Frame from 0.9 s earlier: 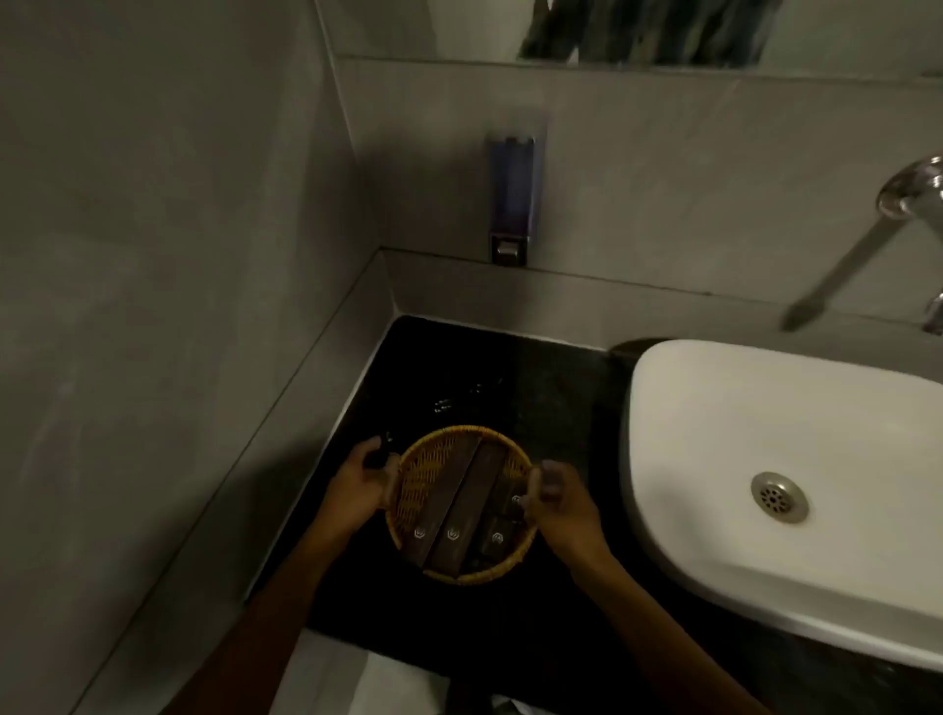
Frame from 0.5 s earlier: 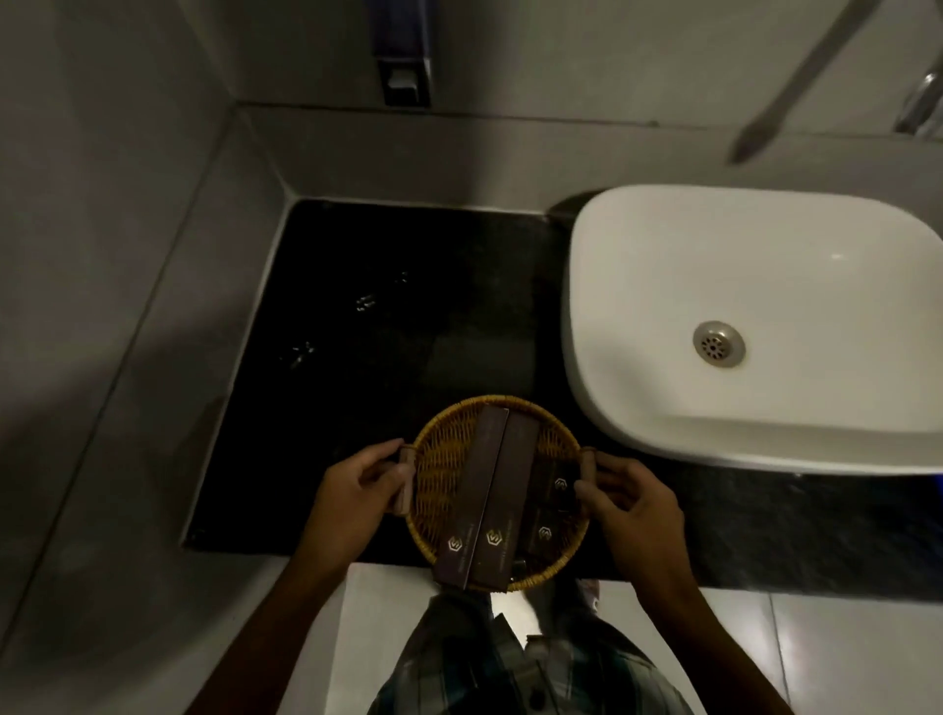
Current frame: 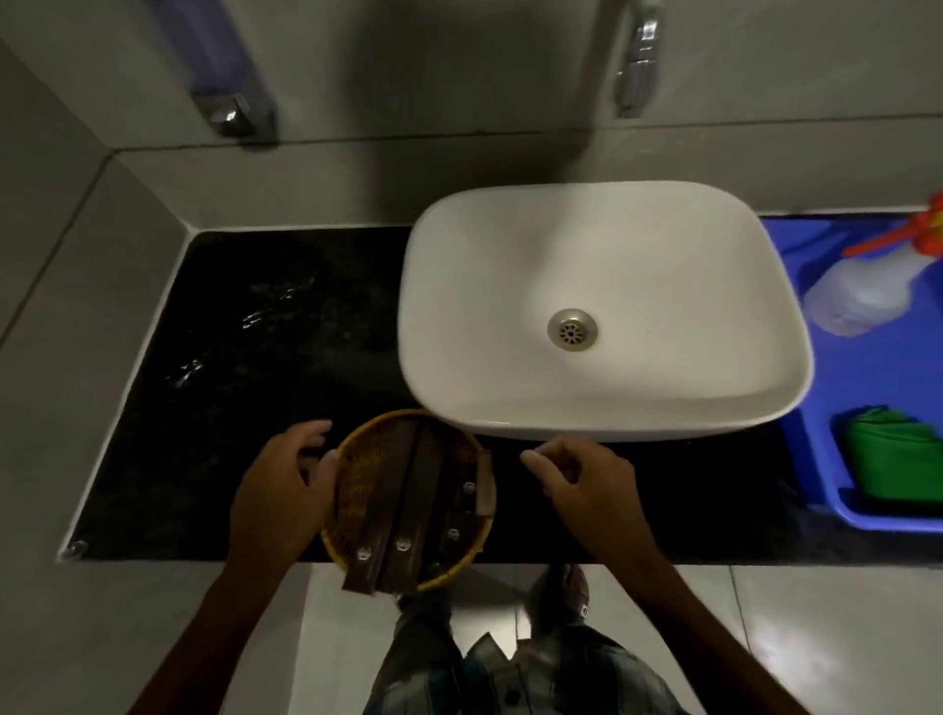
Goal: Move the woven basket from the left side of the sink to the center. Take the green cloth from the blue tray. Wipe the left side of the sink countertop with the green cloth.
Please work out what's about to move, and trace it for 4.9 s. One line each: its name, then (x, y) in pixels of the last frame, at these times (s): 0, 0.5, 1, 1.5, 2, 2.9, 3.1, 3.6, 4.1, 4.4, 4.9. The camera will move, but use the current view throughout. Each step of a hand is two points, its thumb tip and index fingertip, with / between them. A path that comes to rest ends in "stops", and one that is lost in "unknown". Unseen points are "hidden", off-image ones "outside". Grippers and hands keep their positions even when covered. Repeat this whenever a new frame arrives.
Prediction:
folded green cloth: (896, 457) (896, 457) (902, 452) (754, 362) (166, 442) (213, 325) (204, 354) (305, 271) (210, 381) (235, 289) (235, 293)
left hand: (352, 448)/(348, 418) (902, 448)/(912, 442) (857, 488)/(874, 464) (690, 382)/(672, 333) (130, 446)/(100, 417) (253, 331)/(235, 312) (243, 378)/(234, 345) (332, 299)/(330, 271) (240, 409)/(237, 375) (275, 308)/(270, 283) (288, 409)/(299, 391)
right hand: (537, 454)/(544, 464) outside (906, 462)/(928, 459) (809, 346)/(775, 316) (195, 444)/(211, 406) (351, 324)/(392, 306) (352, 325)/(392, 305) (354, 325)/(390, 304) (361, 326)/(391, 305) (363, 325)/(391, 306) (353, 361)/(375, 334)

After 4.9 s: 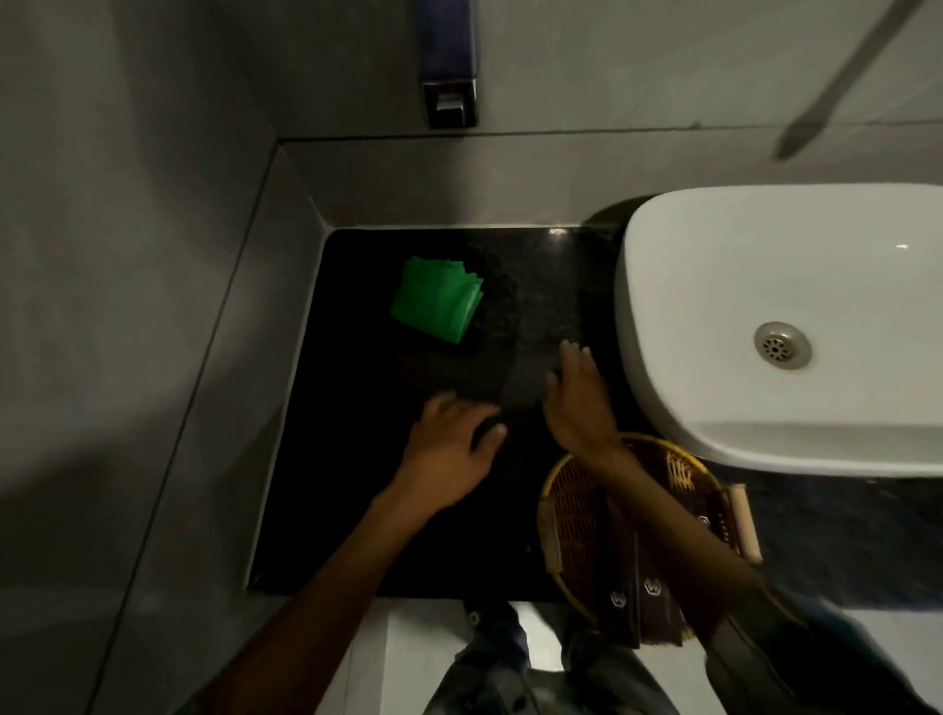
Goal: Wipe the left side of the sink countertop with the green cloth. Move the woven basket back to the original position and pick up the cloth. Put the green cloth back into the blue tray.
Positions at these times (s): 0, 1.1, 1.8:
round woven basket with dark boxes: (641, 538) (471, 477) (434, 452)
folded green cloth: (438, 299) (438, 299) (463, 290)
left hand: (503, 430)/(499, 408) (389, 438)/(392, 419) (460, 273)/(443, 277)
right hand: (553, 376)/(567, 346) (546, 491)/(531, 450) (636, 413)/(641, 385)

